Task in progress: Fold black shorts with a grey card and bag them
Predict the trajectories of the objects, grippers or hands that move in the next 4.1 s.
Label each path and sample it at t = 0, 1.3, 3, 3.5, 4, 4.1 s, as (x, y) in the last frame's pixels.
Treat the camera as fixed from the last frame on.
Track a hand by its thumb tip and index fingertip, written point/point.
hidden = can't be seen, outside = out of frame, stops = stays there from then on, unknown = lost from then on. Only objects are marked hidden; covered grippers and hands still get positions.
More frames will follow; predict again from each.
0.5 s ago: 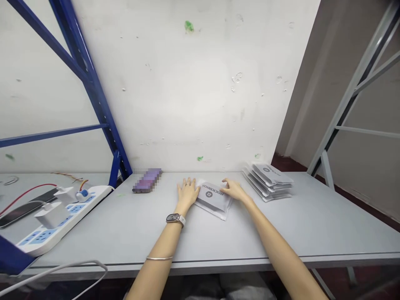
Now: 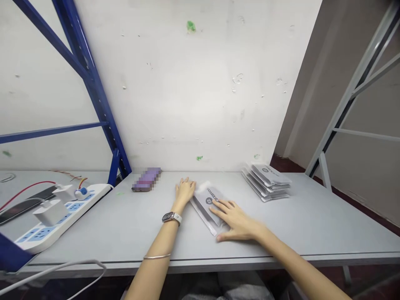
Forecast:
frosted zip bag with logo: (211, 207) (267, 173) (259, 172) (247, 169) (225, 166) (224, 169)
stack of bagged garments: (267, 182) (267, 182) (267, 182) (252, 181) (221, 170) (219, 172)
left hand: (194, 183)/(195, 184) (199, 190)/(199, 185) (216, 179)/(216, 179) unknown
right hand: (216, 244)/(209, 209) (281, 183)/(269, 173) unknown

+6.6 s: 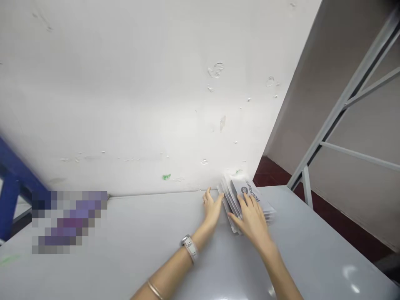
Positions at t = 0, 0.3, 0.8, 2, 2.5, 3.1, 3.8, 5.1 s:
frosted zip bag with logo: (249, 193) (249, 197) (247, 199) (143, 232) (170, 224) (166, 228) (167, 238) (149, 247)
left hand: (223, 195)/(211, 188) (197, 226)/(196, 211) (198, 227)/(196, 206) (179, 233)/(180, 237) (154, 231)/(154, 238) (148, 239)/(147, 238) (166, 233)/(165, 239) (146, 230)/(148, 217)
right hand: (232, 208)/(235, 195) (240, 214)/(238, 199) (249, 211)/(241, 202) (181, 233)/(184, 237) (202, 220)/(199, 225) (206, 220)/(201, 225) (185, 226)/(180, 226) (215, 228)/(201, 226)

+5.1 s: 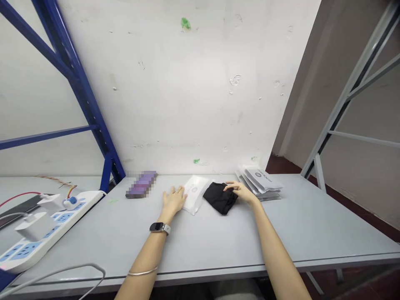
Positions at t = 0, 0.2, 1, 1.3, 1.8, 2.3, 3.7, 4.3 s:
frosted zip bag with logo: (195, 193) (180, 188) (170, 182) (163, 185) stops
black shorts: (220, 197) (221, 193) (222, 190) (227, 185) (217, 190) (206, 190) (209, 203) (214, 192)
left hand: (185, 194)/(185, 188) (172, 194)/(167, 189) (175, 193)/(172, 184) (178, 192)/(175, 182) (193, 185)/(194, 180) (182, 178)/(181, 176) (194, 195)/(197, 196) (179, 195)/(179, 192)
right hand: (235, 194)/(225, 193) (236, 191)/(226, 190) (225, 191)/(231, 193) (223, 178)/(227, 179) (214, 190)/(218, 182) (226, 185)/(224, 176) (222, 200)/(220, 199) (209, 201)/(210, 192)

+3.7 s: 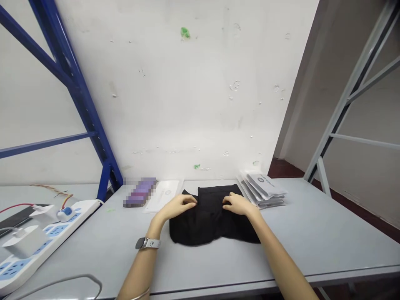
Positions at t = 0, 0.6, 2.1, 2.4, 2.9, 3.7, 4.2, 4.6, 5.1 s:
black shorts: (211, 216) (217, 203) stops
frosted zip bag with logo: (265, 183) (265, 183) (248, 173) (201, 193) (201, 192) (205, 190) stops
left hand: (195, 203)/(198, 204) (179, 203)/(179, 200) (187, 198)/(187, 182) (189, 201)/(193, 188) (193, 201)/(197, 192) (191, 194)/(192, 197) (188, 200)/(190, 201) (196, 199)/(197, 201) (205, 201)/(207, 205)
right hand: (224, 207)/(222, 206) (211, 208)/(211, 199) (248, 179)/(243, 174) (208, 206)/(202, 195) (218, 202)/(217, 206) (228, 196)/(225, 201) (230, 199)/(226, 200) (216, 201)/(210, 200) (214, 203)/(211, 196)

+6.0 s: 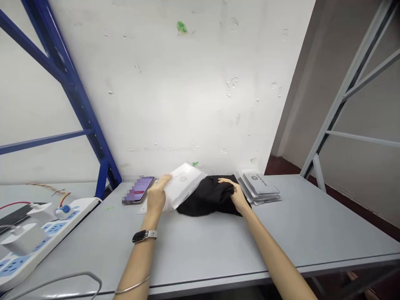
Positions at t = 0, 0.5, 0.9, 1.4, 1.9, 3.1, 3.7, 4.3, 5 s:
frosted zip bag with logo: (182, 182) (163, 192) stops
black shorts: (219, 192) (219, 192) (208, 196) (220, 196) (210, 196) (212, 197) (212, 202) stops
frosted zip bag with logo: (259, 182) (259, 182) (259, 182) (259, 182) (259, 182) (259, 182) (259, 182) (222, 172) (208, 188)
left hand: (160, 189)/(172, 176) (149, 201)/(159, 194) (177, 193)/(187, 183) (213, 199)/(219, 198) (183, 186)/(178, 191) (195, 195)/(198, 194) (195, 191)/(201, 187) (192, 188)/(196, 182) (194, 195)/(199, 189)
right hand: (226, 190)/(218, 184) (233, 186)/(225, 182) (228, 190)/(216, 183) (233, 191)/(229, 183) (236, 191)/(232, 187) (230, 200)/(227, 192) (248, 187)/(245, 177) (229, 188)/(224, 178) (236, 187)/(234, 183)

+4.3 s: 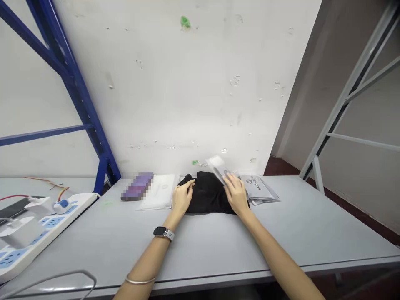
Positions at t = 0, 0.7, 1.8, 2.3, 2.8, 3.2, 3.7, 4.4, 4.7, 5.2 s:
frosted zip bag with logo: (222, 171) (207, 186) (205, 186) (200, 185) (208, 184) (209, 184) (209, 186) (211, 187) (211, 196) (194, 191)
left hand: (191, 187)/(195, 181) (193, 194)/(198, 188) (194, 190)/(196, 188) (212, 200)/(212, 200) (195, 189)/(194, 192) (188, 189)/(187, 194) (195, 194)/(193, 196) (212, 196)/(211, 200) (196, 184)/(198, 189) (181, 183)/(180, 190)
right hand: (228, 188)/(223, 178) (235, 187)/(233, 183) (219, 196)/(218, 199) (215, 199)/(213, 202) (226, 190)/(225, 194) (232, 188)/(231, 192) (221, 199)/(220, 198) (218, 196)/(216, 195) (225, 192)/(217, 191) (228, 194)/(217, 191)

